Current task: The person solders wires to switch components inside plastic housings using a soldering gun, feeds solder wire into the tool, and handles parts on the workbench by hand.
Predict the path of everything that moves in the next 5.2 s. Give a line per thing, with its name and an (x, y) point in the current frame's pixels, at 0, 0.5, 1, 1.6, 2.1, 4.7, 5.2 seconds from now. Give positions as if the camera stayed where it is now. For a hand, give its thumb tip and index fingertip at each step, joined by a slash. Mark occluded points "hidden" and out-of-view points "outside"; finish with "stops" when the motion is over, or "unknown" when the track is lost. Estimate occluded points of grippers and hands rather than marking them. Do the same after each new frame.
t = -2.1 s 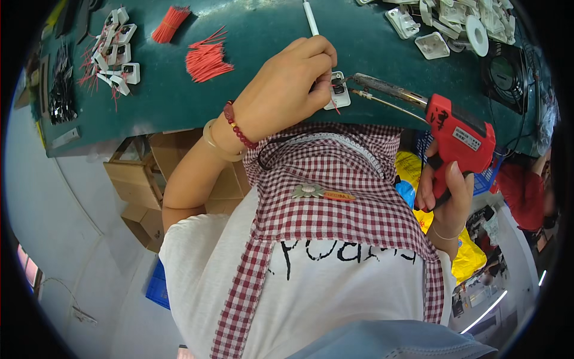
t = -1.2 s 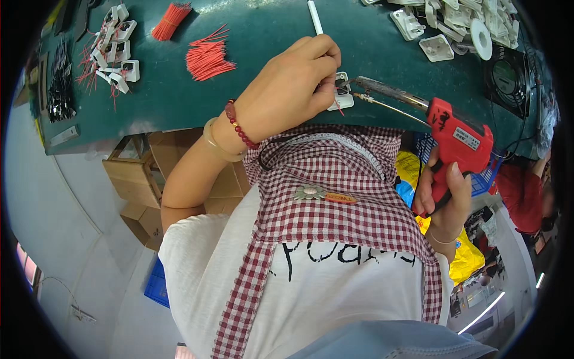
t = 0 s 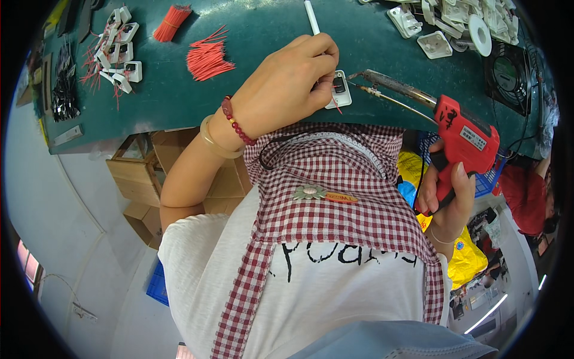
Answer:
red soldering gun: (466, 137) (468, 136) (472, 140) (452, 144) (450, 145) (453, 140) (456, 138)
left hand: (325, 81)/(322, 77) (230, 26)/(224, 20) (280, 52)/(280, 46) (326, 92)/(329, 86) (325, 93)/(326, 87) stops

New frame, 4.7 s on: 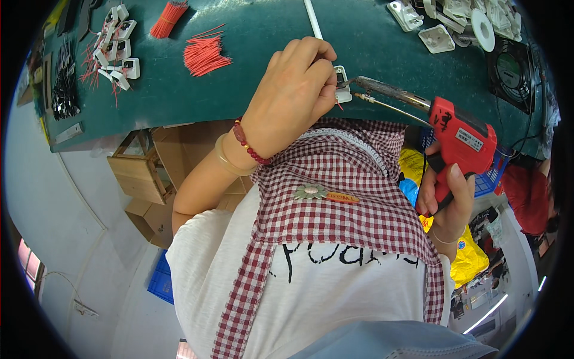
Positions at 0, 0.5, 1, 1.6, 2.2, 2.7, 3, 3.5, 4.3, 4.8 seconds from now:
red soldering gun: (457, 136) (459, 134) (459, 132) (466, 131) (470, 133) (485, 137) (488, 136) (484, 133) (490, 135) (494, 137)
white switch housing with stem: (341, 83) (341, 82) (341, 83) (341, 82) (340, 82) (334, 91) (325, 80) (137, 43) (99, 10) (99, 10)
left hand: (327, 88)/(324, 82) (327, 88)/(323, 82) (327, 87)/(324, 82) (326, 88)/(324, 82) (323, 89)/(325, 81) (326, 110)/(338, 69) (310, 101)/(328, 83) (156, 50)/(113, 44) unknown
right hand: (458, 165)/(433, 146) (460, 162)/(434, 144) (462, 159)/(436, 144) (468, 159)/(444, 140) (474, 156)/(446, 140) (485, 159)/(461, 137) (486, 155)/(463, 134) (484, 152)/(462, 133) (488, 152)/(467, 132) (492, 154)/(473, 134)

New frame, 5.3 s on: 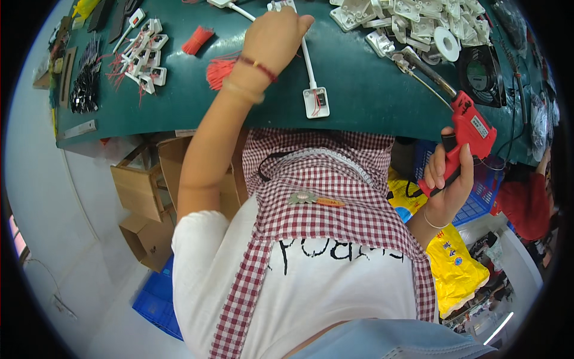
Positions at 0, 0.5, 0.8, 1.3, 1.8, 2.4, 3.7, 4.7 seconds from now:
red soldering gun: (468, 126) (471, 128) (472, 132) (471, 132) (448, 148) (448, 143) (429, 142) (428, 119)
white switch housing with stem: (316, 100) (318, 106) (318, 105) (334, 103) (330, 105) (331, 107) hidden (331, 108)
left hand: (307, 29)/(293, 30) (318, 112)/(323, 107) (319, 101)/(327, 97) (325, 107)/(325, 100) (322, 102)/(317, 98) (323, 100)/(323, 98) unknown
right hand: (469, 145)/(446, 129) (472, 146)/(450, 130) (472, 149)/(449, 132) (471, 149)/(450, 133) (450, 169)/(429, 154) (446, 164)/(427, 151) (426, 159)/(411, 160) (438, 139)/(413, 140)

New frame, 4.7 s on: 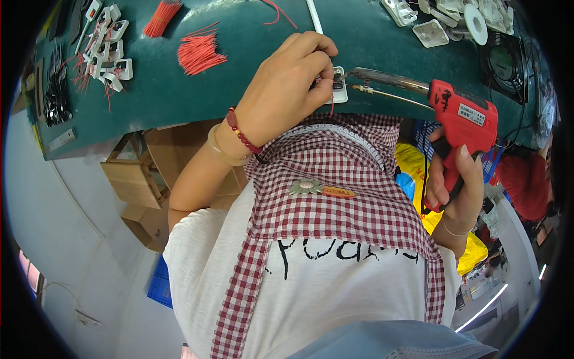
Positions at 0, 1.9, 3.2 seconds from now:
right hand: (467, 142)/(436, 133) (470, 129)/(439, 126) (466, 134)/(448, 141)

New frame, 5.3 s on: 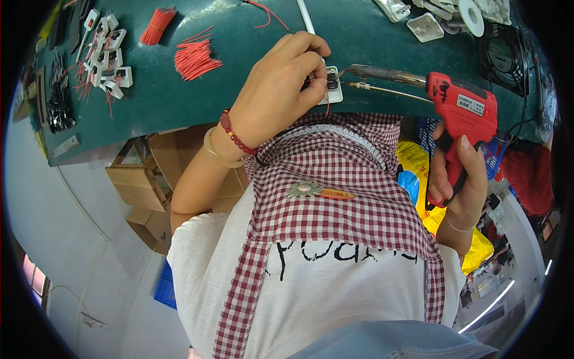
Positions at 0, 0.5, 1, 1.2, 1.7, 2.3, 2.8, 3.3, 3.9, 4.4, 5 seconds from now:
red soldering gun: (456, 107) (452, 107) (463, 109) (462, 110) (465, 110) (479, 114) (474, 127) (455, 131) (451, 127) (454, 124) (455, 127)
right hand: (465, 132)/(438, 129) (462, 134)/(439, 136) (472, 136)/(442, 127) (471, 135)/(442, 128) (474, 134)/(445, 126) (484, 135)/(456, 122) (481, 153)/(448, 129) (460, 157)/(434, 139) (454, 154)/(431, 146) (459, 152)/(434, 142) (460, 154)/(434, 142)

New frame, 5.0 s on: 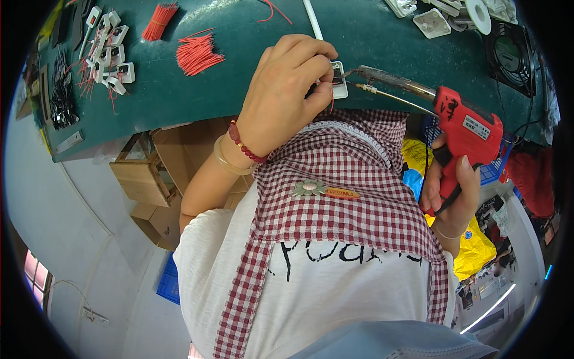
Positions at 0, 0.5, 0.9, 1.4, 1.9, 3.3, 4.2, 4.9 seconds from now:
red soldering gun: (463, 126) (456, 128) (457, 125) (458, 126) (465, 126) (490, 129) (491, 133) (502, 129)
white switch housing with stem: (337, 79) (338, 79) (338, 79) (337, 80) (340, 78) (395, 100) (398, 98) (452, 186)
right hand: (468, 154)/(441, 141) (460, 155)/(436, 149) (464, 152)/(436, 142) (464, 153)/(436, 142) (473, 151)/(442, 136) (477, 151)/(461, 141) (476, 149)/(462, 150) (491, 159)/(474, 143)

